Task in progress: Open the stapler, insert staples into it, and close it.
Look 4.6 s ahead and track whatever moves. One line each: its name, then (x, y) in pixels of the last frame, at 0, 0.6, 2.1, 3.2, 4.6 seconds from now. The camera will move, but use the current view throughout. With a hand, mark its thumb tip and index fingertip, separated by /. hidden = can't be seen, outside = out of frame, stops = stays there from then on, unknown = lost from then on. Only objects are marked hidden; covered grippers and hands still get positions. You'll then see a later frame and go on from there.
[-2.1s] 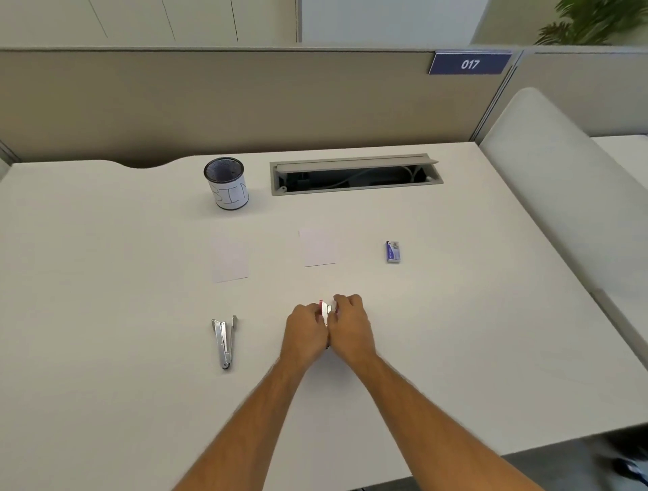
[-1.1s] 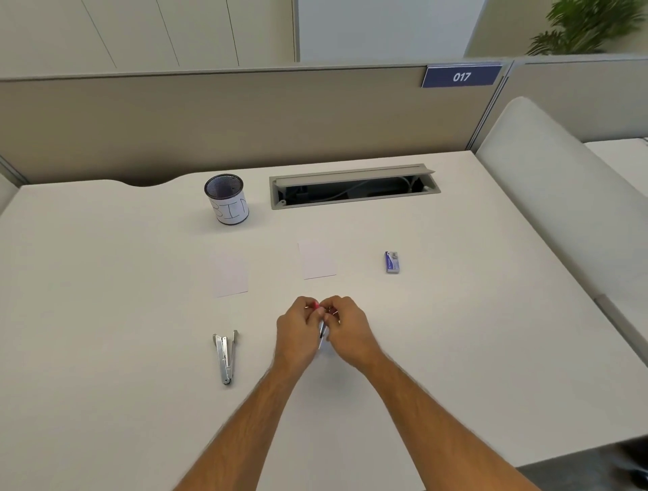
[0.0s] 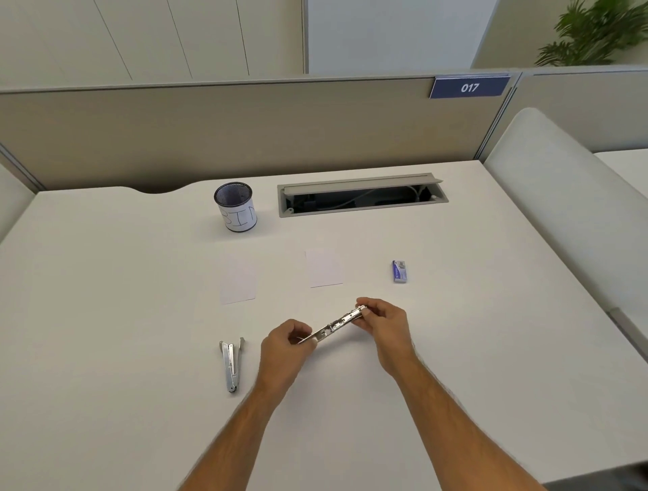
silver stapler with pink tips: (331, 327) (336, 330) (336, 325) (328, 320) (329, 344)
left hand: (313, 342)/(313, 333) (335, 334)/(347, 307) (335, 336)/(334, 335) (322, 328)/(325, 329) (306, 300)/(298, 309)
right hand: (363, 313)/(357, 304) (349, 315)/(342, 304) (348, 306)/(345, 291) (333, 319)/(328, 326) (339, 292)/(331, 296)

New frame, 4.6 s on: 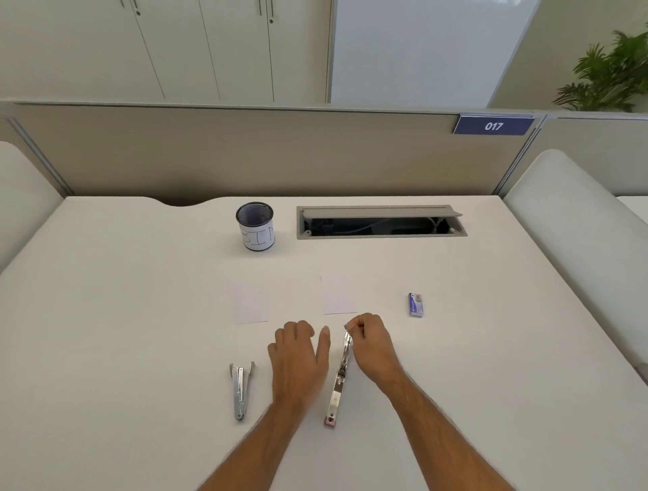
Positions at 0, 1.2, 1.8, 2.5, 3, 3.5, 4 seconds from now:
small blue staple box: (416, 305) (416, 305) (416, 305) (416, 305) (415, 302) (393, 303) (346, 310)
left hand: (321, 329)/(312, 338) (237, 240)/(240, 251) (249, 251)/(252, 262) (352, 301)/(350, 312) (376, 312)/(375, 318) (385, 297)/(375, 298) (340, 304)/(338, 308)
right hand: (355, 323)/(347, 327) (273, 213)/(266, 217) (290, 221)/(284, 224) (379, 300)/(382, 297) (410, 306)/(427, 310) (392, 314)/(398, 314) (350, 324)/(354, 315)

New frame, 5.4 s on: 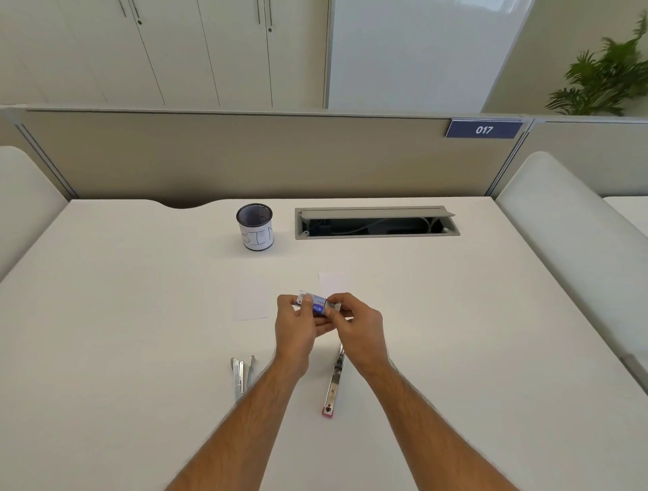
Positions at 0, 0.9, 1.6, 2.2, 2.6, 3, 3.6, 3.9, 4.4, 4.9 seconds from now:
small blue staple box: (314, 304) (315, 307) (325, 307) (334, 308) (356, 307) (407, 294) (415, 293) stops
thin strip of staples: hidden hidden hidden hidden hidden (346, 304) (362, 298) (356, 304) (344, 317) (339, 325)
left hand: (307, 294)/(308, 300) (304, 298)/(305, 302) (313, 297)/(315, 294) (329, 300)/(331, 295) (353, 298)/(346, 303) (357, 307)/(354, 303) (370, 303)/(369, 299) (373, 310)/(373, 299) (353, 319)/(349, 316) (324, 328)/(329, 337)
right hand: (331, 308)/(325, 303) (337, 299)/(338, 299) (342, 316)/(337, 316) (343, 315)/(344, 318) (354, 311)/(357, 310) (404, 300)/(412, 307) (408, 300)/(423, 299) (401, 295)/(405, 297) (360, 314)/(349, 309) (332, 321)/(321, 313)

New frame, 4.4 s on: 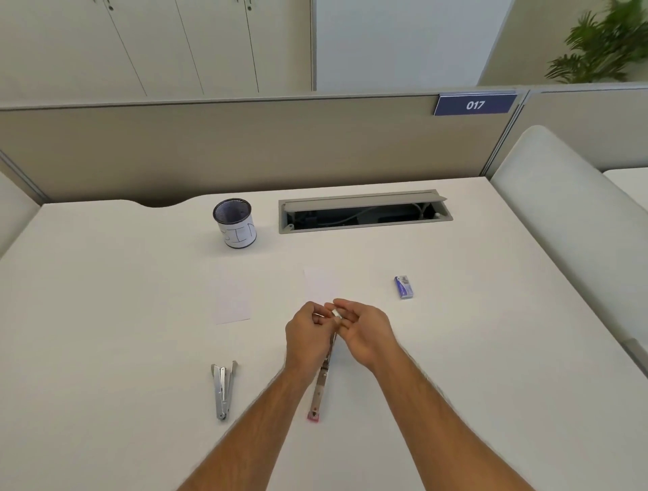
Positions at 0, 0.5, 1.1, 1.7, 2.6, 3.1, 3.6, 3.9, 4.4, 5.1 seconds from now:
silver stapler with pink tips: (323, 375) (323, 375) (323, 375) (321, 366) (319, 361) stops
thin strip of staples: (327, 316) (322, 325) (316, 337) hidden hidden hidden hidden hidden hidden hidden
left hand: (336, 318)/(332, 315) (305, 329)/(311, 339) (311, 335)/(316, 347) (323, 369)/(314, 369) (317, 365)/(312, 372) (317, 363)/(311, 368) stops
right hand: (345, 312)/(333, 307) (314, 322)/(302, 314) (321, 340)/(317, 336) (330, 351)/(327, 347) (329, 350)/(328, 348) (327, 358)/(321, 357) (329, 352)/(327, 342) (332, 355)/(327, 348) (327, 345)/(325, 350) (331, 340)/(328, 344)

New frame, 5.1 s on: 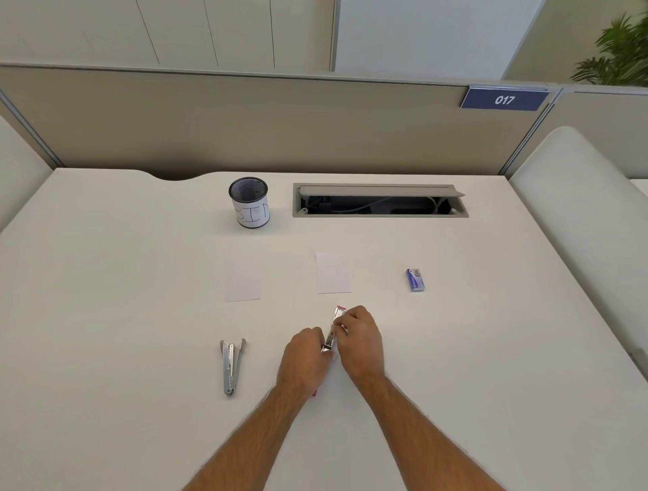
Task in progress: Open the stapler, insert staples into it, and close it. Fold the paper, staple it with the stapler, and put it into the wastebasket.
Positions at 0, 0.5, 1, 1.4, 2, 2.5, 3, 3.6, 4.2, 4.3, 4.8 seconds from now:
silver stapler with pink tips: (329, 342) (330, 342) (339, 333) (346, 320) (336, 332) (334, 334) (334, 334) (336, 332) (336, 343) stops
left hand: (325, 347)/(319, 351) (325, 346)/(321, 354) (333, 346)/(329, 348) (338, 340)/(339, 332) (328, 342)/(330, 311) (319, 344)/(327, 327) (312, 340)/(316, 328) (297, 329)/(307, 314) (303, 295)/(305, 282) (307, 286)/(307, 273) (330, 270)/(317, 242)
right hand: (341, 326)/(337, 330) (340, 330)/(344, 319) (343, 332)/(347, 309) (351, 329)/(351, 305) (334, 351)/(331, 330) (341, 345)/(329, 332) (336, 344)/(336, 345) (332, 338)/(345, 337) (341, 295)/(344, 289) (336, 297)/(341, 286) (330, 294)/(339, 278)

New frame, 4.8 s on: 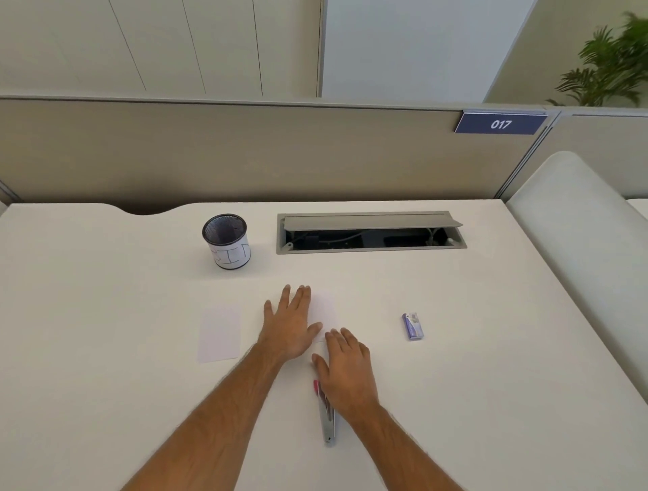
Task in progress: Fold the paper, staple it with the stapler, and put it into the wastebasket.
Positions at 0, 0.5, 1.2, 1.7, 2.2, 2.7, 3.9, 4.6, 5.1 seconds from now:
silver stapler with pink tips: (326, 413) (326, 413) (326, 413) (326, 413) (326, 413) (326, 413) (326, 413) (326, 413) (325, 388)
small white paper sheet: (320, 315) (325, 314) (320, 323) (325, 336) (304, 358) (295, 360) (301, 365) (282, 369) (272, 368)
left hand: (318, 318)/(304, 285) (328, 326)/(313, 287) (308, 328)/(298, 282) (306, 364)/(314, 340) (294, 350)/(291, 333) (286, 352)/(292, 336) (305, 376)/(304, 377) (262, 369)/(266, 374) (257, 372)/(260, 377)
right hand: (318, 350)/(328, 328) (331, 349)/(332, 326) (342, 309)/(355, 308) (335, 335)/(337, 336) (322, 358)/(312, 357) (308, 359)/(308, 367) (306, 381)/(314, 361) (324, 372)/(340, 374) (327, 383)/(326, 377)

